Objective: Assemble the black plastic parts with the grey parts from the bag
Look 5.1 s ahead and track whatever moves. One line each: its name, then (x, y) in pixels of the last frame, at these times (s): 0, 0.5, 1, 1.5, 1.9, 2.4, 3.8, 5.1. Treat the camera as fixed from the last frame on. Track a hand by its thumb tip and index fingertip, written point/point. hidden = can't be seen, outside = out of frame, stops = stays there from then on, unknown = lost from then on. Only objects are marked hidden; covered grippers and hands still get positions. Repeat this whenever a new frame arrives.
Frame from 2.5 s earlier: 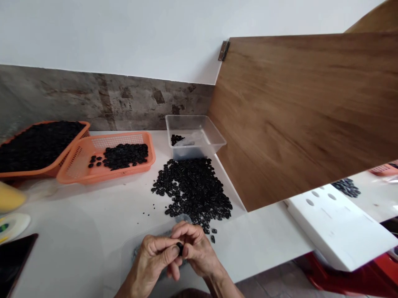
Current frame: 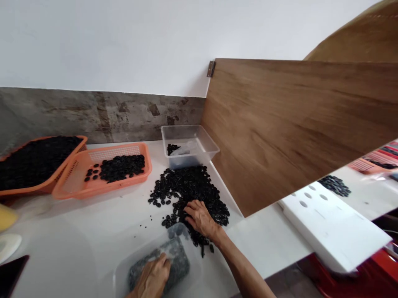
small black plastic insert: hidden hidden (183, 207) (170, 248) (169, 250) (167, 250) (169, 261) (172, 255)
tiny grey metal part: hidden hidden (168, 260) (160, 250) (165, 250) (165, 249) hidden (168, 255)
left hand: (157, 269)/(171, 268) (159, 274)/(169, 276) (169, 254)/(170, 257) (159, 248)/(162, 251) (167, 250)/(170, 253) (166, 249)/(170, 257) (161, 272)/(162, 278) (165, 253)/(168, 255)
right hand: (186, 217)/(184, 213) (171, 216)/(173, 219) (183, 204)/(180, 209) (169, 248)/(169, 245) (169, 249)/(169, 251) (169, 251)/(167, 252) (172, 260)/(168, 268) (173, 257)/(172, 253)

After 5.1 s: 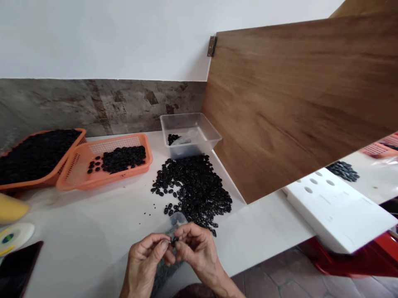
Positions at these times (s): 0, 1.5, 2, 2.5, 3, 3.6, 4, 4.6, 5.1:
small black plastic insert: (175, 241) (175, 239) (177, 238) (191, 233) (197, 231) (194, 229) (187, 232) (185, 234) (185, 230)
tiny grey metal part: (171, 241) (171, 239) (174, 238) hidden hidden (190, 229) (184, 231) (183, 233) (183, 228)
black oval plastic shell: hidden hidden hidden hidden hidden (178, 225) (176, 236) (175, 243) (176, 238)
left hand: (168, 239)/(171, 241) (168, 236)/(174, 238) (169, 235)/(174, 235) (171, 204)/(171, 201) (182, 191)/(179, 189) (178, 227)/(180, 217) (176, 240)/(179, 229) (173, 245)/(180, 239) (175, 240)/(179, 229)
right hand: (175, 244)/(175, 239) (174, 240)/(173, 243) (177, 239)/(176, 241) (192, 232)/(192, 234) (199, 228)/(197, 232) (196, 225)/(194, 227) (190, 228)/(187, 229) (189, 228)/(187, 230) (188, 225)/(186, 227)

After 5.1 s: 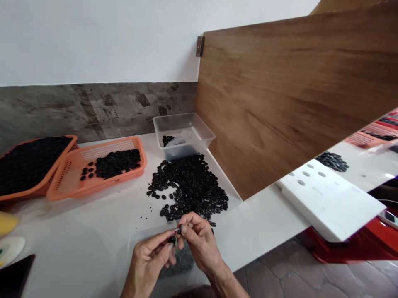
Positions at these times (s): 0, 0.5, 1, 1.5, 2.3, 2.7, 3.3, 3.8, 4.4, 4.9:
small black plastic insert: (179, 231) (176, 235) (174, 236) (173, 237) (175, 236) (175, 237) hidden hidden hidden hidden
left hand: (171, 242)/(174, 230) (166, 243)/(166, 229) (171, 241)/(168, 228) (170, 244)/(171, 230) (171, 237)/(174, 226) (172, 236)/(175, 233) (170, 237)/(173, 237) (171, 240)/(175, 243) (175, 242)/(181, 256) (175, 241)/(179, 259)
right hand: (182, 226)/(180, 228) (177, 231)/(177, 233) (175, 231)/(176, 235) (174, 234)/(173, 236) (175, 233)/(174, 234) (181, 230)/(175, 224) (175, 238)/(176, 247) (175, 240)/(176, 251) (178, 246)/(178, 240) (178, 242)/(181, 242)

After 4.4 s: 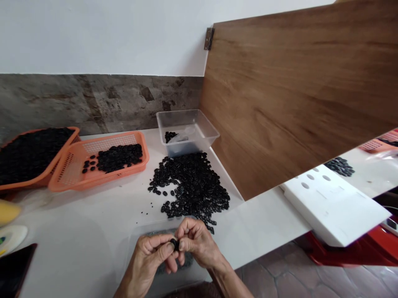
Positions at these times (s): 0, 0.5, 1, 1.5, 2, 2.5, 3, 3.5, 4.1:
black oval plastic shell: (175, 244) (176, 243) (175, 235) (167, 228) (149, 211) hidden hidden hidden hidden
left hand: (176, 241)/(183, 254) (177, 240)/(180, 257) (177, 233)/(181, 250) (165, 226)/(169, 219) (155, 243)/(162, 229) (158, 274)/(167, 259) (165, 275)/(174, 263) (164, 255)/(178, 242) (166, 257)/(178, 258)
right hand: (180, 245)/(179, 239) (180, 241)/(182, 240) (177, 234)/(180, 235) (178, 224)/(172, 223) (143, 207)/(151, 208) (158, 191)/(162, 190) (163, 207)/(165, 204) (178, 202)/(176, 199) (187, 209)/(188, 209)

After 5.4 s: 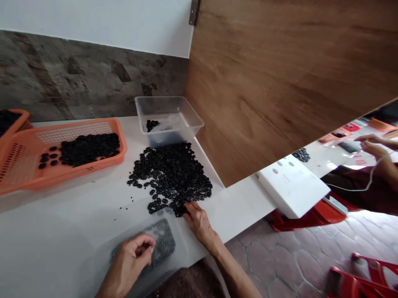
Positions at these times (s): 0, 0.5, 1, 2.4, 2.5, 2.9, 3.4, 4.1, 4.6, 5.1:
small black plastic insert: hidden (181, 201) (163, 229) (159, 235) (160, 233) (161, 233) (157, 232) (151, 231) stops
tiny grey metal part: (152, 247) (145, 239) (148, 240) (142, 237) (143, 238) (142, 235) (146, 233) stops
left hand: (154, 244)/(155, 247) (147, 236)/(147, 236) (150, 237)/(150, 236) (144, 234)/(143, 236) (145, 235)/(144, 233) (147, 233)/(147, 245) (147, 230)/(148, 234) (143, 230)/(146, 234) (145, 230)/(148, 235) (146, 231)/(151, 236)
right hand: (186, 213)/(182, 204) (183, 201)/(179, 203) (163, 233)/(161, 224) (159, 237)/(154, 234) (160, 237)/(156, 227) (164, 233)/(159, 227) (159, 231)/(157, 234) (154, 229)/(153, 235) stops

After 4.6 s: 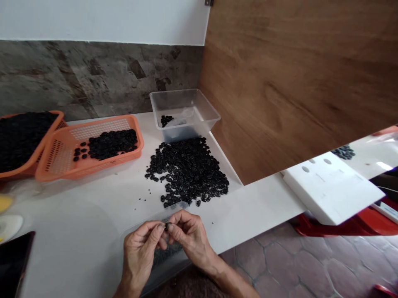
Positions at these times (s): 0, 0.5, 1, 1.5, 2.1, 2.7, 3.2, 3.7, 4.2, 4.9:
small black plastic insert: (167, 227) (167, 226) (169, 226) (180, 219) (188, 216) (180, 211) (164, 215) (160, 216) (159, 213) (157, 212)
tiny grey metal part: (164, 225) (165, 226) (167, 226) (176, 219) (176, 216) (176, 212) (160, 215) (157, 216) (155, 213) hidden
black oval plastic shell: hidden hidden hidden hidden (167, 184) (167, 213) (154, 213) stops
left hand: (162, 224)/(165, 229) (163, 225)/(168, 230) (166, 226)/(170, 231) (158, 194)/(160, 195) (173, 183)/(172, 186) (167, 216)/(172, 212) (150, 217)/(153, 203) (153, 218)/(152, 203) stops
right hand: (169, 224)/(170, 231) (169, 225)/(170, 232) (170, 225)/(170, 232) (181, 217)/(182, 222) (189, 211)/(189, 217) (182, 208)/(177, 211) (165, 212)/(166, 218) (161, 211)/(163, 219) (158, 209)/(161, 217) (155, 209)/(161, 217)

